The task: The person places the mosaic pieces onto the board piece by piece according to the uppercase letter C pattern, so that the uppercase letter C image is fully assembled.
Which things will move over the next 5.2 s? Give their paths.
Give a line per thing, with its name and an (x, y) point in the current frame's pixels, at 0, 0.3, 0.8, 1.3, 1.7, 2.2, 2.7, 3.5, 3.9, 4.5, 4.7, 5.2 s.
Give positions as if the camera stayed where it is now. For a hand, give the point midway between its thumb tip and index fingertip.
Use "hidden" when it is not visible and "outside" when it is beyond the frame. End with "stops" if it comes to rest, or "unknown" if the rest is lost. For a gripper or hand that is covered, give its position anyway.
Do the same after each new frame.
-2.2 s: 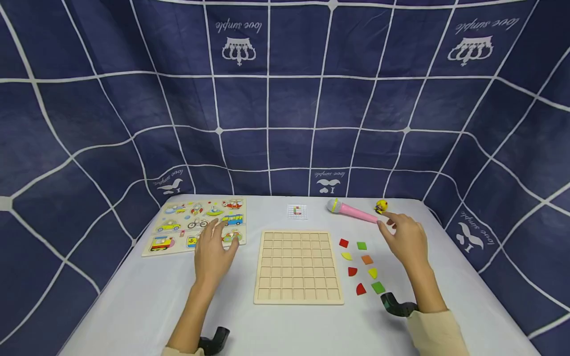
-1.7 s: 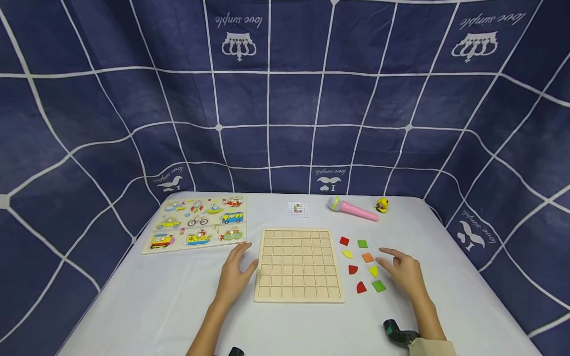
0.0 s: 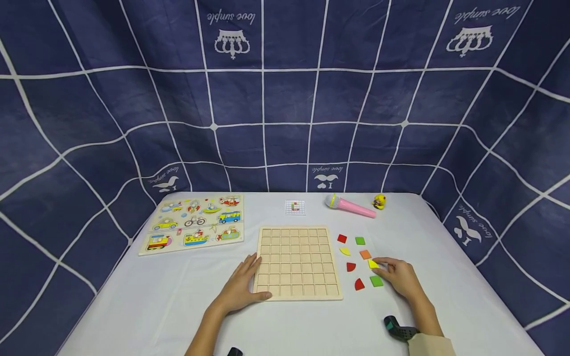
yellow quarter-circle tile: (372, 264) (371, 263) (344, 246) (315, 228) (305, 237) stops
red square tile: (342, 238) (342, 238) (342, 238) (342, 238) (342, 238) (342, 238) (342, 238) (342, 237) (337, 236) (304, 234) (297, 237) (292, 237)
right hand: (373, 269) (372, 267) (344, 250) (313, 231) (302, 240) (301, 243) (305, 240) (342, 241) (337, 239) (301, 238) (294, 240) (288, 242)

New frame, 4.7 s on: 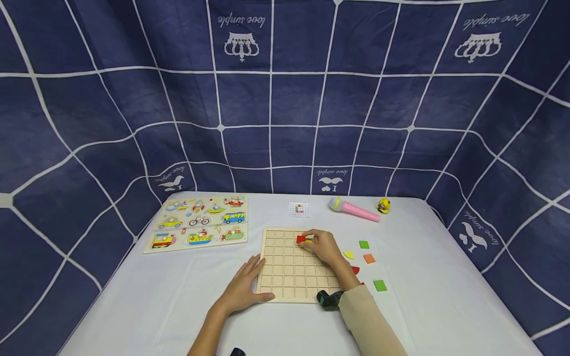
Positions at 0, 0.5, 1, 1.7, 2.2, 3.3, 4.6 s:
right hand: (298, 242) (292, 243) (292, 243) (295, 243) (310, 237) (348, 254) (345, 252)

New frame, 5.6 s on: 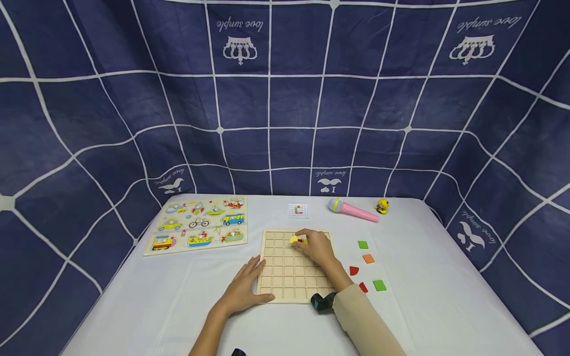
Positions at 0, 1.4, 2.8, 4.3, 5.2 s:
green square tile: (362, 244) (362, 244) (363, 244) (301, 241) (289, 250)
right hand: (291, 242) (298, 240) (366, 248) (300, 244) (287, 253)

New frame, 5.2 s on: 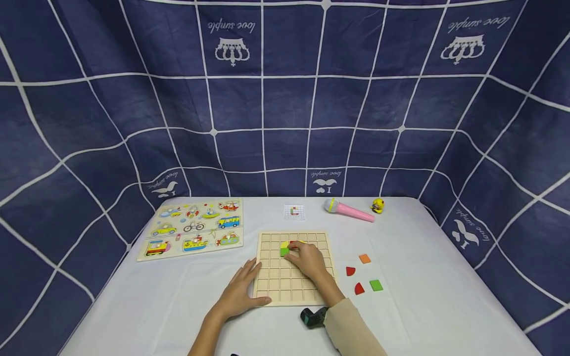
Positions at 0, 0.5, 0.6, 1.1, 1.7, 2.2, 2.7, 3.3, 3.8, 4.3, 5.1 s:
green square tile: (376, 286) (376, 286) (376, 286) (376, 286) (376, 286) (376, 286) (374, 280) (340, 266) (309, 257) (290, 253) (286, 262)
right hand: (283, 254) (285, 255) (287, 253) (320, 245) (376, 264) (377, 286) (376, 284) (340, 271) (308, 261) (289, 258) (284, 265)

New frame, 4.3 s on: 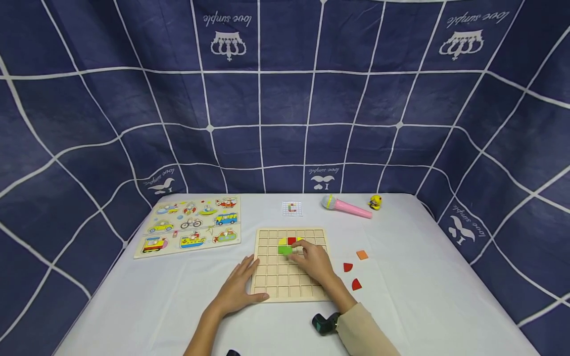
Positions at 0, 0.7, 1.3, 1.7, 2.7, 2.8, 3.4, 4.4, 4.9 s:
red quarter-circle tile: (347, 267) (347, 267) (347, 267) (347, 266) (348, 265) (347, 264) (347, 265) (314, 265) (288, 265)
right hand: (286, 255) (282, 261) (283, 262) (307, 260) (343, 268) (343, 267) (348, 271) (313, 270) (286, 270)

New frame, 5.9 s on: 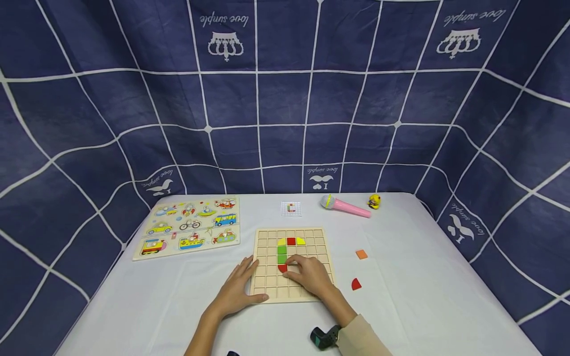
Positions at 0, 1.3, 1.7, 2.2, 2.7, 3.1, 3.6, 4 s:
orange square tile: (362, 254) (362, 254) (362, 254) (361, 255) (344, 251) (322, 248) (300, 263) (293, 268)
right hand: (281, 273) (358, 253) (362, 258) (363, 260) (345, 255) (323, 251) (298, 266) (291, 272)

